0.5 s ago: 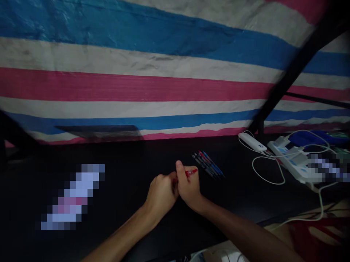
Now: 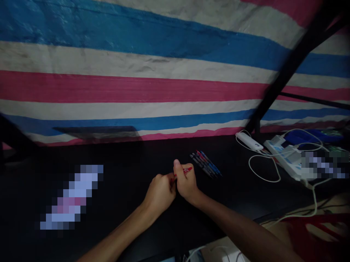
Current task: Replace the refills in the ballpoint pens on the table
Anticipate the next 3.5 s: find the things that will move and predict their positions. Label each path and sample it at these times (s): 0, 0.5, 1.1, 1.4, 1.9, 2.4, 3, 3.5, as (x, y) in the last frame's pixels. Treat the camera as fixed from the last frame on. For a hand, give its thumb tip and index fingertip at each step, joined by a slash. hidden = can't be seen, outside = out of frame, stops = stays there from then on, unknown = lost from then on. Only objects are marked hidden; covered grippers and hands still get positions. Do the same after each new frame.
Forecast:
pinkish-red ballpoint pen: (179, 174) (174, 168) (191, 163) (194, 165) (194, 165) (197, 162) (186, 159) (197, 167)
left hand: (172, 185)/(176, 188) (177, 177)/(178, 180) (182, 176)/(178, 180) (173, 169)/(170, 176) (172, 171)/(168, 178) (169, 171)/(165, 179) stops
right hand: (174, 163)/(181, 180) (169, 164)/(171, 169) (203, 140)/(200, 156) (203, 141)/(202, 155) (202, 142)/(203, 155) (210, 139)/(206, 154) (183, 160)/(181, 152) (203, 149)/(207, 144)

